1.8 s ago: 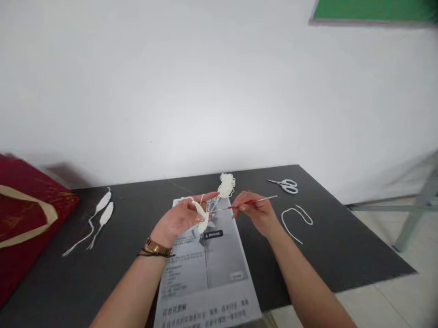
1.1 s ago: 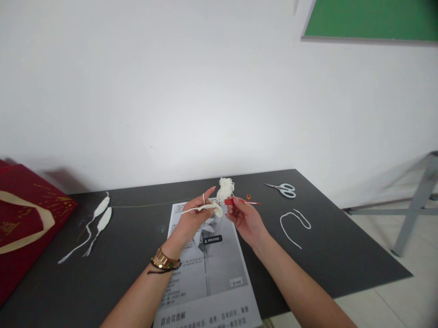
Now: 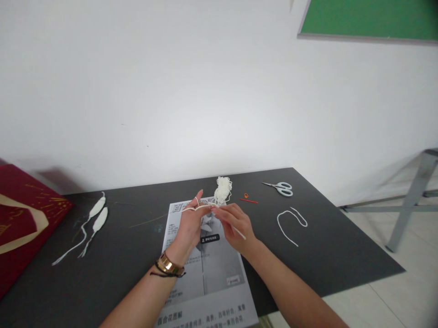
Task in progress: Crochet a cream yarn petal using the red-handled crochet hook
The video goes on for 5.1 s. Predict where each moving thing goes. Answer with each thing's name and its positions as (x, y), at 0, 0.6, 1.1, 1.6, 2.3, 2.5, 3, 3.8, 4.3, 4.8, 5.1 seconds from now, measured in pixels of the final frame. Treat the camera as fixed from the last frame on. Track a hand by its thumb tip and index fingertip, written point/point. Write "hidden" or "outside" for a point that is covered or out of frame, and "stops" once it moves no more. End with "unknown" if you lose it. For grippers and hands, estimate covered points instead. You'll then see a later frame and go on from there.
red-handled crochet hook: (223, 218) (233, 207) (237, 205) (236, 206) (228, 202) (229, 202) (231, 201) (233, 200) (231, 204) (236, 201) (240, 204)
cream crochet petal on thin wire: (207, 210) (206, 214) (203, 217) (200, 222) (208, 211) (209, 211) (210, 211) (206, 209) (208, 208) (208, 214) (207, 214)
left hand: (212, 206)/(202, 189) (206, 211)/(209, 189) (203, 213)/(208, 191) (202, 219)/(209, 198) (216, 213)/(216, 197) (216, 212)/(216, 196) (215, 211)/(211, 188) (213, 207)/(208, 187) (210, 205)/(210, 189) (215, 214)/(215, 196) (216, 215)/(215, 197)
right hand: (219, 217)/(212, 212) (227, 207)/(222, 205) (233, 204)/(230, 204) (235, 204)/(231, 206) (230, 198)/(226, 198) (230, 198)/(227, 199) (233, 196)/(229, 199) (232, 196)/(228, 198) (228, 203)/(224, 200) (237, 195)/(234, 200) (237, 199)/(232, 204)

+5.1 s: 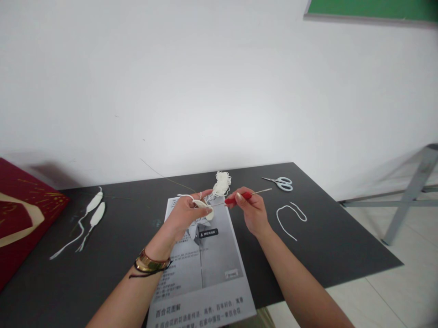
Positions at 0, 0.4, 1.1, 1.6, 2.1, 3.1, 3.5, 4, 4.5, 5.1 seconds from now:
red-handled crochet hook: (239, 199) (235, 207) (225, 211) (220, 215) (231, 208) (237, 195) (230, 196) (229, 203) (232, 201) (232, 198)
cream crochet petal on thin wire: (205, 209) (204, 208) (204, 201) (200, 200) (201, 200) (208, 209) (212, 201) (212, 221) (220, 223) (215, 213)
left hand: (214, 210)/(213, 191) (211, 208)/(209, 190) (208, 199)/(205, 183) (207, 198)/(207, 196) (209, 201)/(209, 201) (213, 213)/(215, 198) (215, 204)/(215, 189) (206, 214)/(203, 220) (205, 209)/(200, 214) (216, 220)/(224, 190)
right hand: (236, 193)/(230, 199) (228, 206)/(221, 207) (225, 211)/(213, 206) (222, 216)/(209, 210) (226, 209)/(219, 206) (238, 188)/(235, 193) (230, 191)/(227, 194) (226, 196)/(226, 201) (229, 195)/(231, 200) (231, 193)/(230, 197)

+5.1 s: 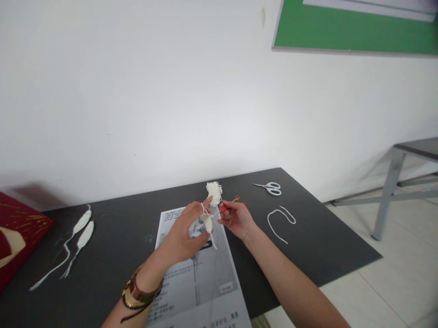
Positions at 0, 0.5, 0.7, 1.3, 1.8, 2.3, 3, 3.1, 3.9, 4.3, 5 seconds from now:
red-handled crochet hook: (224, 207) (223, 204) (219, 205) (221, 205) (221, 206) (220, 207) (219, 219) (221, 219) (226, 207) (226, 206) (223, 206)
cream crochet petal on thin wire: (208, 223) (206, 213) (201, 210) (204, 211) (200, 211) (201, 211) (201, 215) (200, 214) (190, 219) (196, 217) (197, 214)
left hand: (208, 230)/(214, 200) (204, 209)/(190, 191) (199, 208)/(184, 193) (202, 208)/(188, 190) (201, 209)/(183, 194) (204, 210)/(185, 193) (199, 209)/(197, 193) (198, 209)/(197, 192) (192, 215)/(195, 192) (198, 212)/(196, 191) (198, 210)/(193, 188)
right hand: (223, 202)/(222, 206) (224, 200)/(221, 202) (220, 202)/(218, 203) (221, 201)/(217, 203) (220, 202)/(217, 203) (219, 203)/(217, 205) (215, 220)/(206, 215) (215, 217)/(208, 213) (223, 208)/(218, 207) (223, 207)/(220, 205) (222, 205)/(218, 203)

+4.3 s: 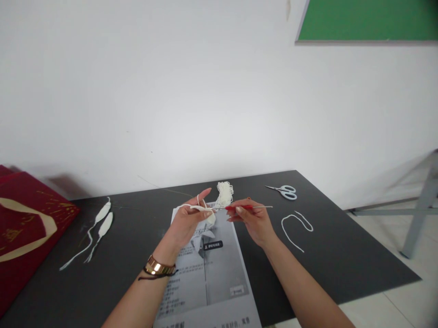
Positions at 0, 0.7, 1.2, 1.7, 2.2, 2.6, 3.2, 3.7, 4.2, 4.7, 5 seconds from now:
red-handled crochet hook: (240, 208) (236, 207) (241, 206) (245, 209) (237, 204) (234, 205) (227, 219) (237, 210) (241, 207) (242, 208) (238, 206)
right hand: (237, 208)/(233, 206) (236, 206)/(232, 204) (239, 206)/(235, 205) (240, 211)/(237, 210) (239, 200)/(235, 202) (234, 202)/(230, 202) (226, 222)/(216, 216) (233, 209)/(230, 208) (239, 207)/(235, 207) (240, 207)/(236, 208) (240, 201)/(236, 203)

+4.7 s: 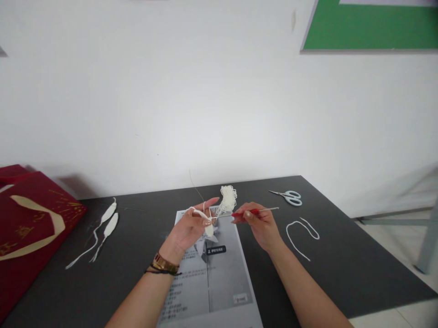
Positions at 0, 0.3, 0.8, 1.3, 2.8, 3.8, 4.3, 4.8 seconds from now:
red-handled crochet hook: (246, 212) (242, 210) (235, 210) (234, 211) (238, 216) (244, 214) (245, 214) (258, 200)
cream crochet petal on thin wire: (208, 226) (211, 223) (218, 218) (220, 219) (221, 222) (231, 228) (232, 226) (248, 207)
left hand: (210, 221)/(217, 200) (214, 222)/(217, 201) (222, 216)/(218, 197) (224, 214)/(222, 202) (219, 209)/(220, 203) (203, 241)/(204, 242) (208, 232)/(217, 201) (211, 186)/(220, 183)
right hand: (245, 211)/(240, 212) (244, 205)/(240, 207) (237, 205)/(231, 205) (232, 210)/(229, 207) (228, 219)/(229, 213) (237, 220)/(238, 215) (240, 219)/(241, 214) (255, 202)/(255, 201)

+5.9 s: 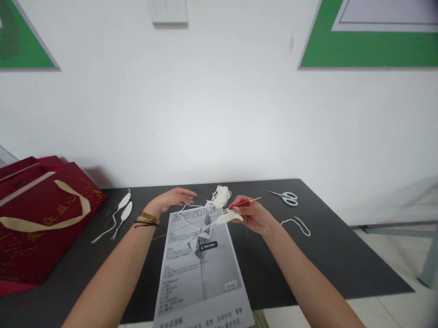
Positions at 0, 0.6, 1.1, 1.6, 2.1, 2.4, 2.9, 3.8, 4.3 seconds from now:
cream crochet petal on thin wire: (229, 217) (231, 210) (227, 211) (226, 206) (223, 209) (223, 204) (220, 209) (223, 203) (220, 204)
left hand: (195, 196)/(201, 192) (184, 172)/(199, 171) unknown

